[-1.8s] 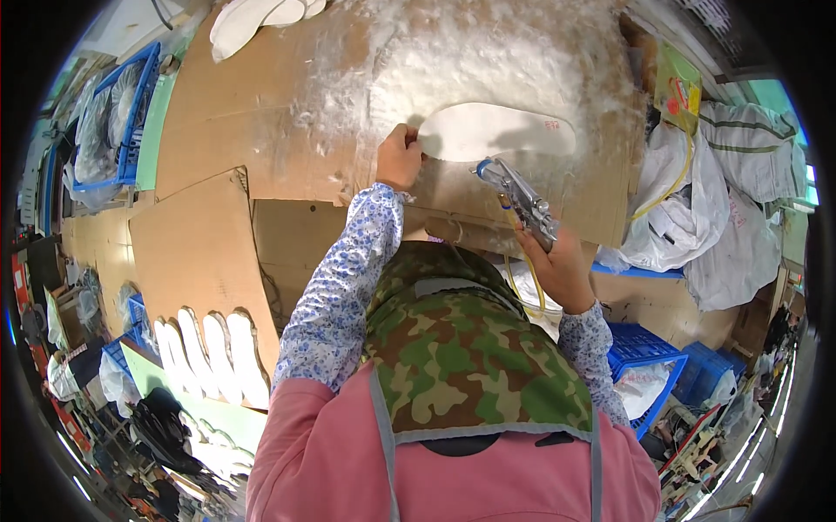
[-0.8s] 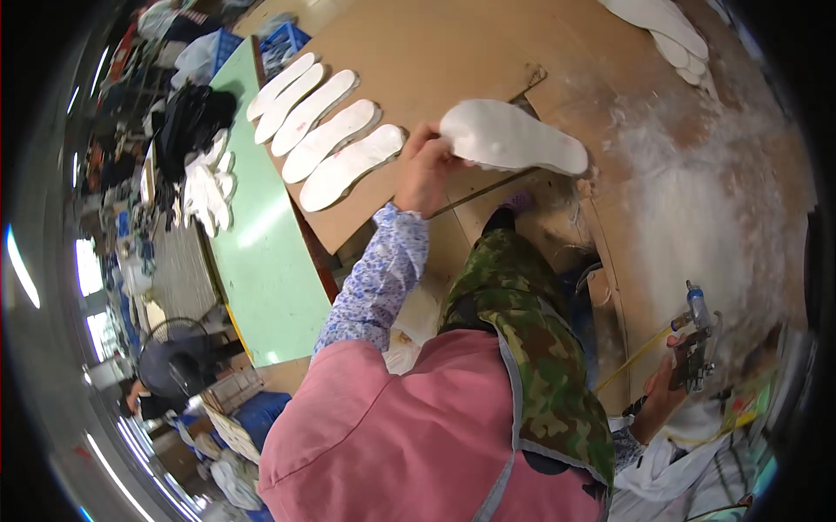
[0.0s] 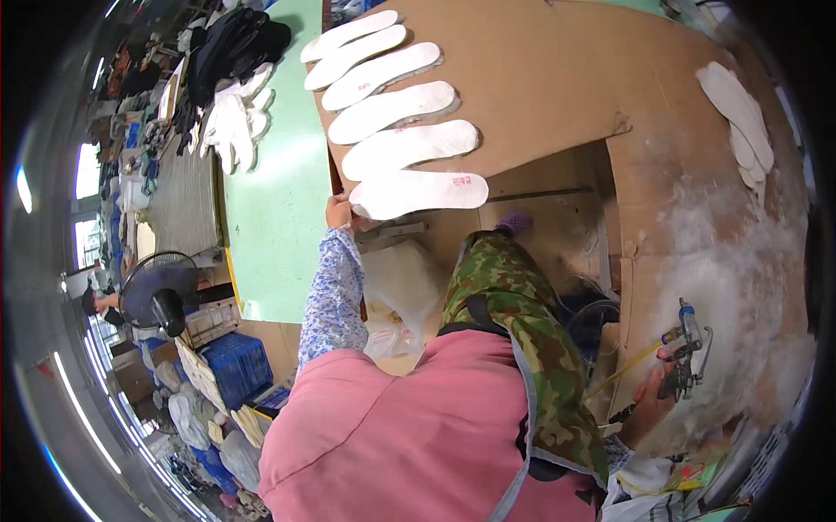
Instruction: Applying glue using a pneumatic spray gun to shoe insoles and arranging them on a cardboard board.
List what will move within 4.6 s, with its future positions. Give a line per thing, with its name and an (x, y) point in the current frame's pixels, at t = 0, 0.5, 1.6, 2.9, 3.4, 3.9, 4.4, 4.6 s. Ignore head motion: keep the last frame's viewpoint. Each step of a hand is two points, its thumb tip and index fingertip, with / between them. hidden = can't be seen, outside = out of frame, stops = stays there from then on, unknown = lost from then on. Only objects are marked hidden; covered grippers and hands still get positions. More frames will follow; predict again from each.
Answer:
metal pneumatic spray gun: (686, 350) (680, 313) (681, 341) (657, 385) (634, 424) (646, 373) (643, 365) (646, 378)
white shoe insole: (737, 108) (737, 108) (737, 108) (743, 116) (766, 381) (702, 364) stops
left hand: (348, 205)/(348, 198) (330, 203)/(330, 194) (452, 204)/(461, 201) (709, 82)/(706, 75) (773, 323)/(775, 316) (660, 285)/(663, 283) (651, 282)/(658, 277) (653, 283)/(661, 278)
right hand: (658, 369)/(664, 355) (656, 337)/(664, 320) (653, 362)/(664, 347) (639, 382)/(643, 379) (617, 419)/(625, 415) (624, 386)/(638, 384) (625, 378)/(637, 376) (628, 387)/(638, 387)

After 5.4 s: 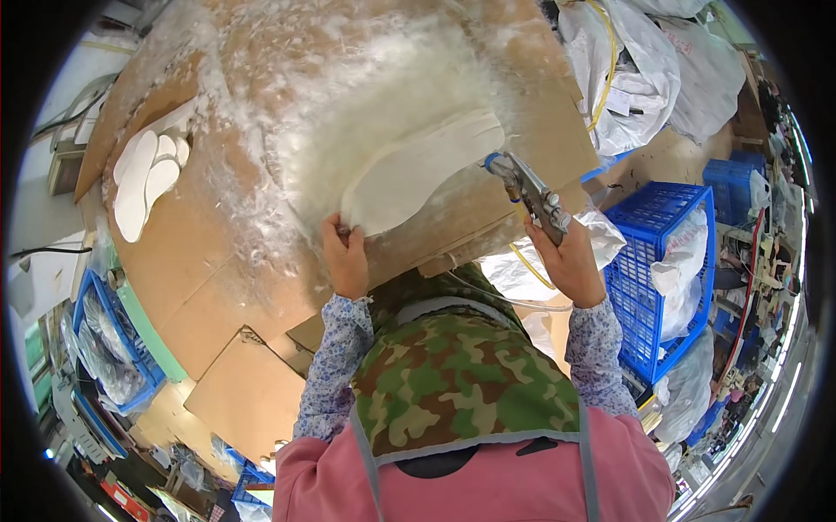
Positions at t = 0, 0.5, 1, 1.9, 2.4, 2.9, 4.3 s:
metal pneumatic spray gun: (528, 191) (557, 180) (538, 191) (493, 221) (581, 167) (426, 155) (348, 209)
white shoe insole: (421, 167) (421, 170) (419, 170) (418, 174) (319, 224) (199, 377) (228, 434)
left hand: (358, 228)/(346, 214) (356, 229)/(345, 215) (360, 232)/(346, 214) (365, 232)/(353, 215) (312, 240)/(297, 209) (227, 411)/(214, 407) (181, 409)/(164, 411)
right hand: (535, 228)/(537, 206) (553, 213)/(557, 198) (539, 227)/(543, 212) (508, 253)/(511, 230) (576, 210)/(574, 190) (455, 203)/(440, 176) (370, 253)/(378, 237)

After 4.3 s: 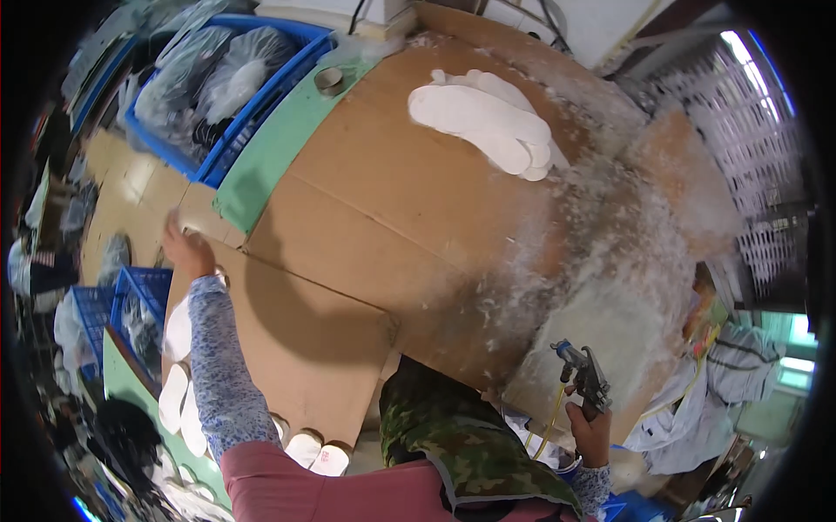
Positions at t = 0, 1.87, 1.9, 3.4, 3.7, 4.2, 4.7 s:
metal pneumatic spray gun: (584, 375) (576, 430) (577, 429) (626, 427) (604, 427) (585, 435) (616, 428)
white shoe insole: (475, 121) (559, 353) stops
left hand: (188, 233)/(175, 208) (521, 361)/(526, 345) (522, 361)/(526, 345) (528, 369)/(540, 348) (525, 368)/(535, 348) (529, 367)/(538, 347) (532, 367)/(540, 349)
right hand: (572, 406)/(574, 400) (574, 454)/(582, 437) (575, 452)/(582, 437) (615, 442)/(621, 436) (597, 446)/(603, 438) (582, 455)/(590, 443) (604, 447)/(609, 439)

